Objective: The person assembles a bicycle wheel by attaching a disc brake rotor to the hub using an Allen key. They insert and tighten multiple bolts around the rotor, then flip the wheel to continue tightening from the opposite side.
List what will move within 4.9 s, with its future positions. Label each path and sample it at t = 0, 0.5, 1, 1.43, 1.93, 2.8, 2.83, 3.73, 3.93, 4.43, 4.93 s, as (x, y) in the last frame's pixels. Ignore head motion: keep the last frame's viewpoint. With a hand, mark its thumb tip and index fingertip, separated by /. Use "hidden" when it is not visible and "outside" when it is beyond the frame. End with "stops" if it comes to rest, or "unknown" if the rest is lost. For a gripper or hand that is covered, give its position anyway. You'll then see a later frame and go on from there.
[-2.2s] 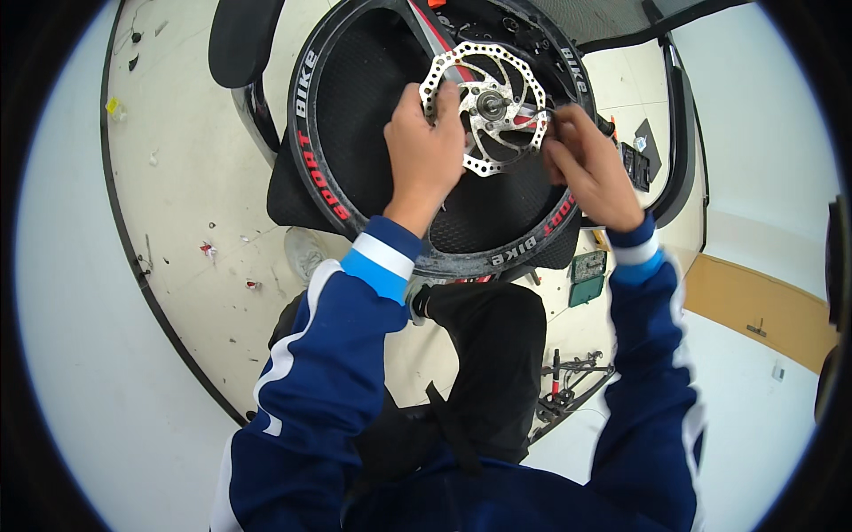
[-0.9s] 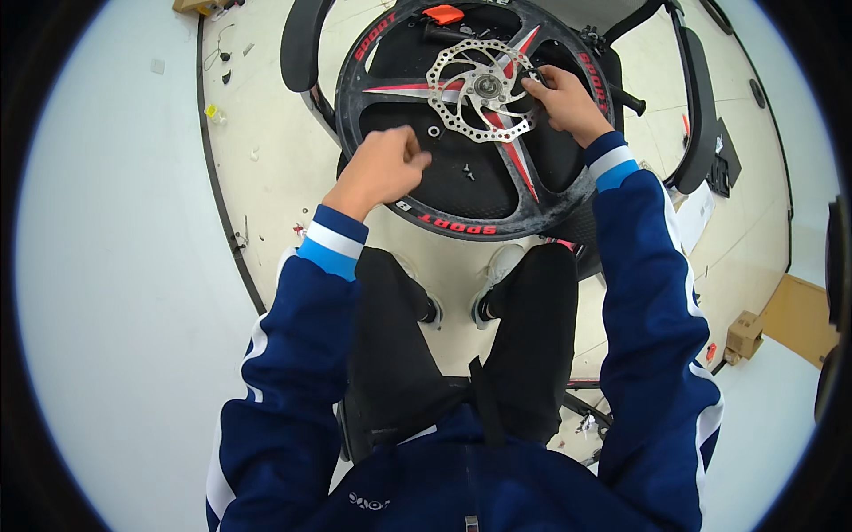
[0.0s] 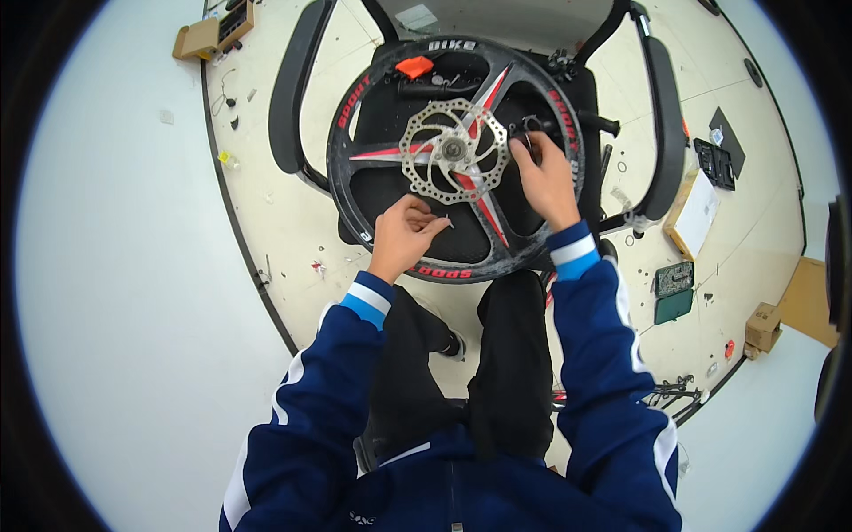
black Allen key: (528, 140) (460, 258) (442, 298) (458, 302) (479, 214) (481, 167) (482, 168) (491, 158) (488, 157) (489, 150) (475, 128)
small silver rotor bolt: (449, 222) (447, 262) (434, 303) (439, 308) (462, 205) (472, 153) (473, 153) hidden hidden hidden hidden
left hand: (438, 218)/(422, 215) (455, 261)/(457, 247) (434, 310)/(434, 300) (437, 313)/(435, 302) (460, 223)/(461, 208) (429, 130)/(422, 109) (429, 130)/(422, 108) (475, 161)/(471, 153) (468, 163)/(468, 151) (478, 167)/(474, 154) (466, 161)/(461, 137)
right hand: (509, 142)/(517, 139) (465, 265)/(461, 260) (447, 307)/(449, 296) (477, 302)/(483, 291) (489, 226)/(492, 223) (484, 160)/(474, 146) (485, 162)/(474, 147) (505, 168)/(503, 160) (506, 164)/(505, 156) (508, 76)/(514, 110) (492, 75)/(493, 103)

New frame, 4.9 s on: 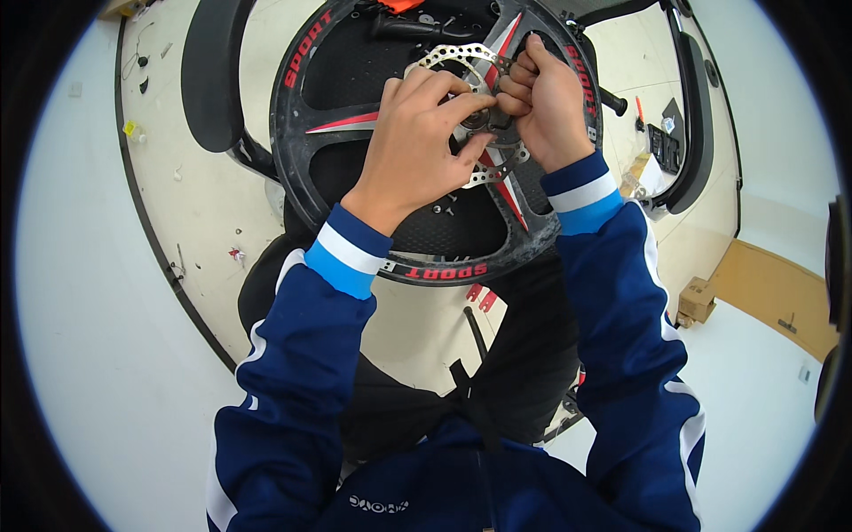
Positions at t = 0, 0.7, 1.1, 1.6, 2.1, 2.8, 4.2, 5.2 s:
black Allen key: (503, 96) (491, 85) (494, 86) (488, 70) (489, 87) (470, 86) (453, 96) (495, 90)
left hand: (485, 137)/(488, 104) (487, 131)/(477, 107) (484, 130)/(477, 105) (455, 99)/(461, 48) (473, 72)/(485, 48) (437, 155)/(471, 56) (443, 108)/(435, 80) (491, 55)/(519, 45)
right hand: (533, 35)/(531, 69) (492, 30)/(496, 65) (497, 102)/(501, 95) (498, 124)/(505, 111) (491, 121)/(496, 118) (471, 119)/(478, 115) (474, 115)/(474, 104) (487, 126)/(493, 129)

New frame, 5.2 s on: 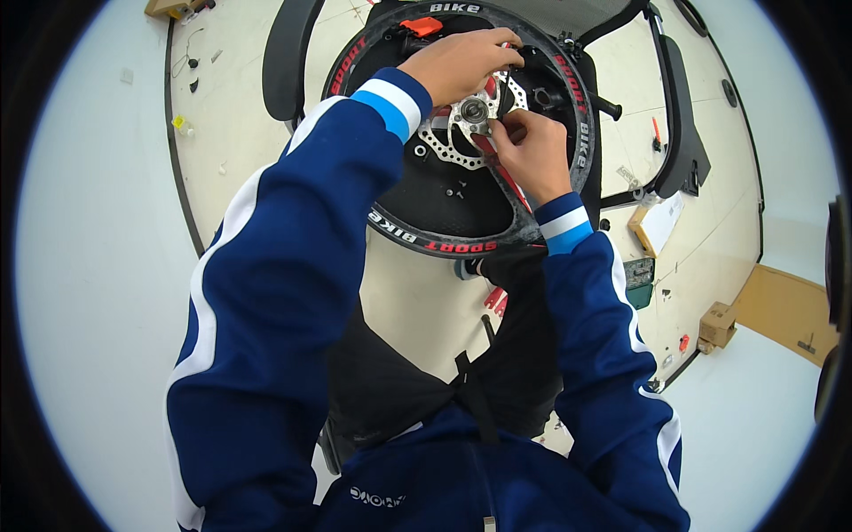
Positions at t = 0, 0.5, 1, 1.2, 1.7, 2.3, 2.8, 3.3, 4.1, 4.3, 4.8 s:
black bicycle wheel with silver brake rotor: (462, 121) (462, 121) (462, 121) (462, 121) (462, 121) (465, 118) (466, 136) stops
black Allen key: (501, 96) (481, 94) (483, 84) (488, 96) (500, 98) (514, 71) (493, 79) (500, 88) (504, 102) (511, 101) (515, 109)
left hand: (496, 68)/(518, 59) (469, 67)/(467, 59) (459, 62)/(462, 49) (479, 67)/(487, 56) (439, 63)/(428, 59) (425, 77)/(416, 86) (421, 123)/(431, 135) (492, 60)/(465, 60) (514, 70)/(512, 60) (512, 67)/(505, 58) (512, 73)/(520, 72)
right hand: (494, 124)/(500, 128) (486, 117)/(494, 120) (498, 111)/(503, 113) (485, 131)/(490, 134) (491, 125)/(492, 136) (502, 106)/(502, 114) (499, 124)/(500, 133) (500, 131)/(503, 138) (501, 126)/(505, 137) (503, 124)/(506, 137) (506, 131)/(513, 140)

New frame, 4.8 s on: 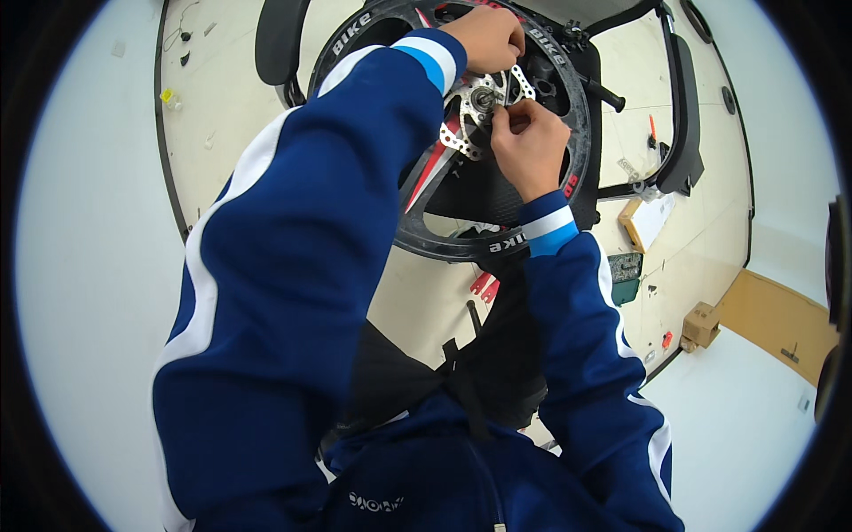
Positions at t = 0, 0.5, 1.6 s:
black Allen key: (507, 86) (491, 76) (498, 77)
left hand: (506, 49)/(514, 50) (476, 48)/(483, 38) (497, 48)/(514, 51)

